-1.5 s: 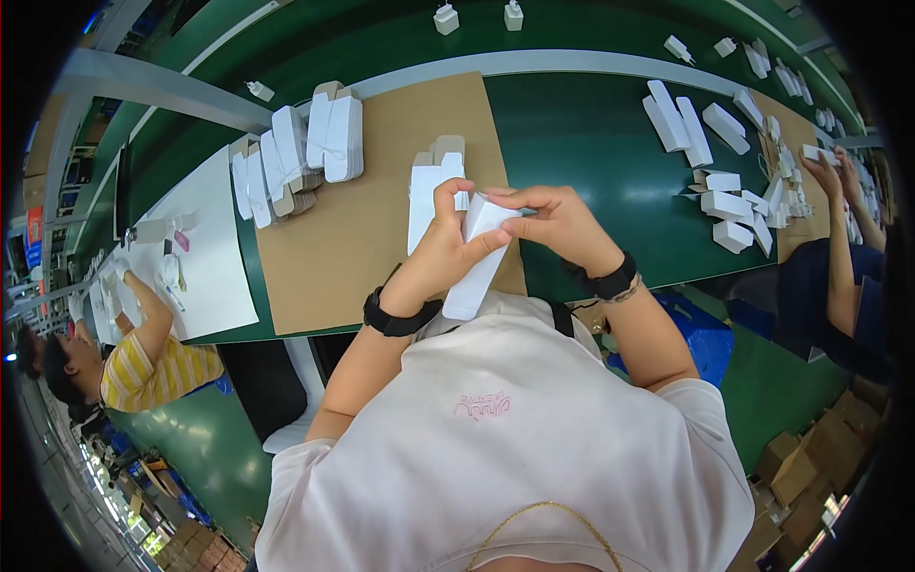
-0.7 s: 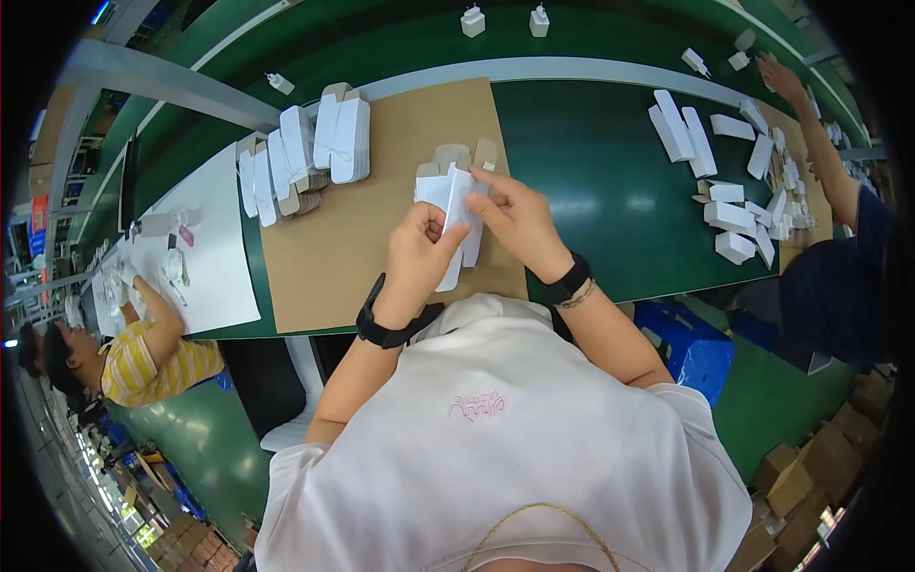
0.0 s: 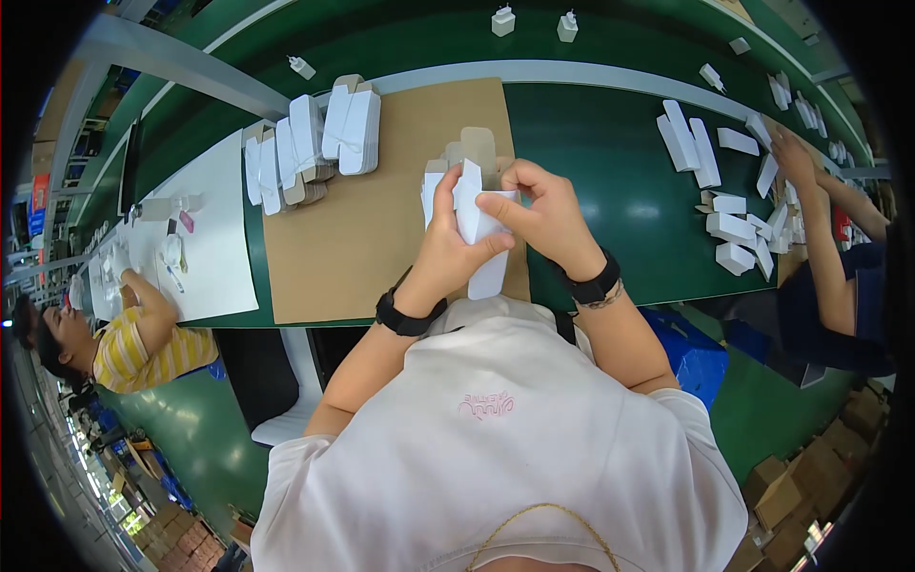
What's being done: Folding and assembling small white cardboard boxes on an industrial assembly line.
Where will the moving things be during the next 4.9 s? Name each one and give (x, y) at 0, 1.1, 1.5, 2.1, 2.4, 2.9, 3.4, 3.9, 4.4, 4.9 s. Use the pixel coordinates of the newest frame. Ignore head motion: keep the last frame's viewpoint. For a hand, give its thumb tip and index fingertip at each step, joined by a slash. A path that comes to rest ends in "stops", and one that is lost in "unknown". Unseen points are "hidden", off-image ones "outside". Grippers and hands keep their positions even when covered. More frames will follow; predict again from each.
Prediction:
small white cardboard box: (486, 229) (477, 252) (628, 149) hidden hidden hidden hidden hidden hidden hidden
small white cardboard box: hidden hidden (451, 205) (468, 210) (478, 203) (477, 246) (473, 257) (469, 249) (686, 126) hidden
left hand: (511, 237)/(466, 172) (502, 245)/(472, 177) (447, 205)/(407, 172) (471, 218)/(457, 215) (480, 226)/(461, 210) (477, 207)/(474, 173) (493, 226)/(471, 186) (499, 239)/(463, 186) (455, 210)/(411, 178) (445, 216)/(422, 198)
right hand: (487, 204)/(509, 201) (512, 205)/(493, 185) (679, 156)/(684, 142) (490, 205)/(494, 166) (482, 199)/(489, 187) (496, 191)/(491, 187) (505, 199)/(495, 169) (503, 205)/(484, 180) (713, 156)/(726, 157) (480, 195)/(486, 158)

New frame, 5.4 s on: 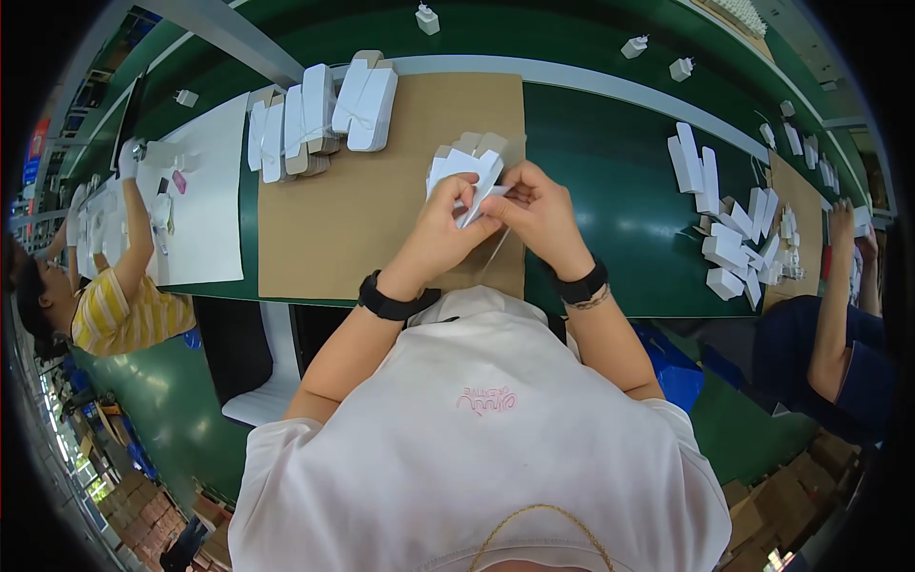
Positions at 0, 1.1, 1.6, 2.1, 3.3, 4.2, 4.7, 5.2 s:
small white cardboard box: (482, 190) (479, 244) (493, 237) (739, 179) hidden hidden hidden hidden
small white cardboard box: hidden (452, 181) (452, 181) (465, 191) (486, 229) (478, 251) (485, 240) hidden
small white cardboard box: (496, 250) (496, 250) (496, 250) (496, 250) (496, 250) (496, 250) (496, 250) (548, 230)
left hand: (492, 216)/(471, 200) (512, 241)/(477, 165) (521, 233)/(491, 173) (454, 204)/(430, 179) (500, 215)/(473, 164) (500, 241)/(475, 176) (512, 232)/(488, 177) (532, 239)/(511, 234)
right hand: (494, 195)/(504, 181) (526, 199)/(508, 173) (532, 223)/(517, 189) (623, 185)/(644, 170) (498, 186)/(508, 181) (514, 192)/(499, 173) (532, 210)/(517, 183) (610, 199)/(618, 176)

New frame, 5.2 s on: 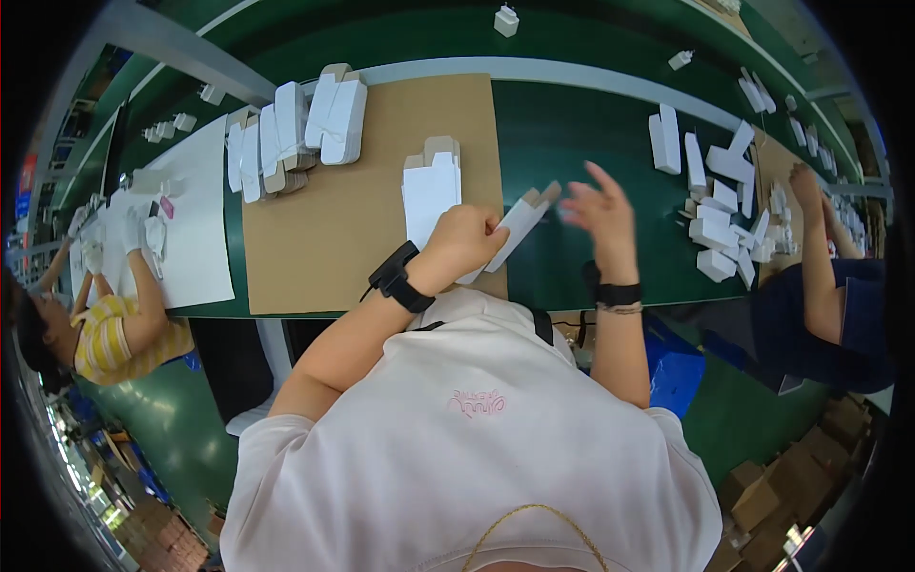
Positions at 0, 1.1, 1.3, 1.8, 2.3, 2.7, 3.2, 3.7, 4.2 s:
small white cardboard box: (516, 229) (445, 266) (444, 277) (452, 271) (660, 144) hidden hidden hidden hidden
small white cardboard box: hidden hidden hidden (435, 191) (435, 191) (438, 195) (461, 207) (462, 257) (457, 263)
left hand: (508, 238)/(488, 234) (469, 224)/(451, 191) (475, 230)/(454, 192) (488, 249)/(460, 188) (435, 202)/(396, 167) (433, 208)/(414, 202) (468, 234)/(450, 200) (470, 222)/(455, 181) (479, 248)/(452, 183)
right hand: (585, 190)/(593, 166) (478, 206)/(470, 197) (489, 201)/(478, 187) (497, 202)/(485, 189) (695, 175)/(695, 169) (538, 185)/(553, 157) (472, 205)/(498, 202) (482, 200)/(476, 201) (497, 203)/(475, 184)

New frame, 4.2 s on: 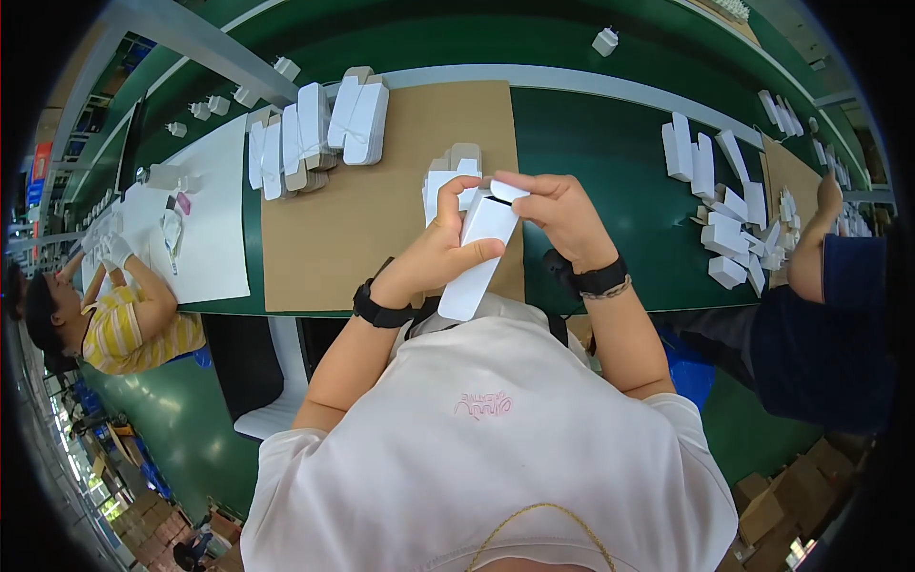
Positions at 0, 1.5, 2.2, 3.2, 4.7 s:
small white cardboard box: (450, 179) (464, 210) (464, 248) (464, 251) hidden
small white cardboard box: hidden hidden hidden (444, 181) (458, 248)
left hand: (500, 242)/(474, 182) (477, 216)/(460, 221) (477, 220)/(465, 181) (491, 237)/(474, 187) (468, 217)/(457, 179)
right hand: (518, 200)/(496, 182) (480, 197)/(486, 168) (490, 194)/(483, 205) (507, 212)/(493, 199) (477, 202)/(469, 195)

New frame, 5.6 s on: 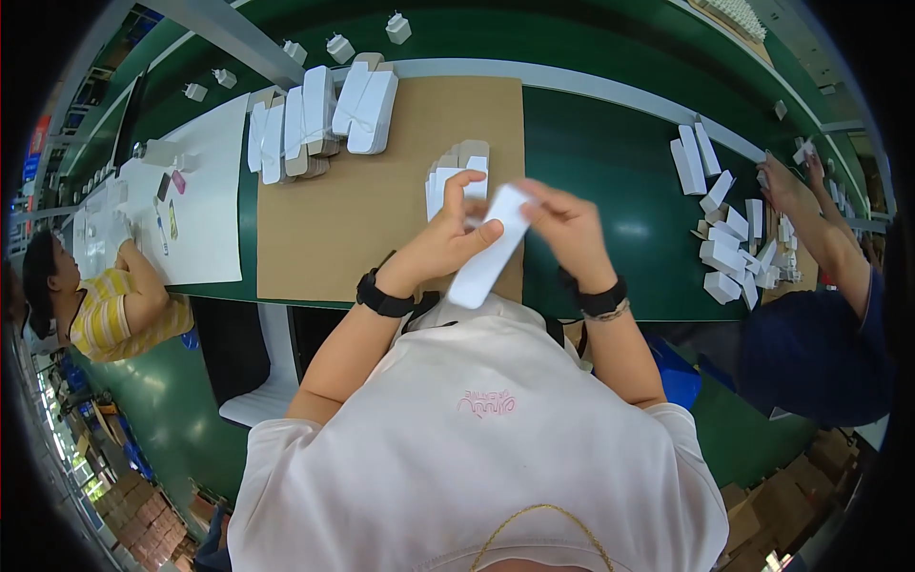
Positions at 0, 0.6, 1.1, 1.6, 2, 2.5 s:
small white cardboard box: (456, 179) (474, 201) (485, 222) (480, 252) (474, 255) (479, 249)
left hand: (496, 225)/(472, 174) (463, 219)/(444, 209) (497, 231)/(479, 178) (496, 221)/(485, 183) (496, 242)/(475, 182) (506, 221)/(486, 186)
right hand: (540, 201)/(534, 179) (498, 201)/(512, 161) (496, 198)/(511, 193) (506, 200)/(499, 185) (510, 195)/(498, 182) (515, 210)/(501, 190)

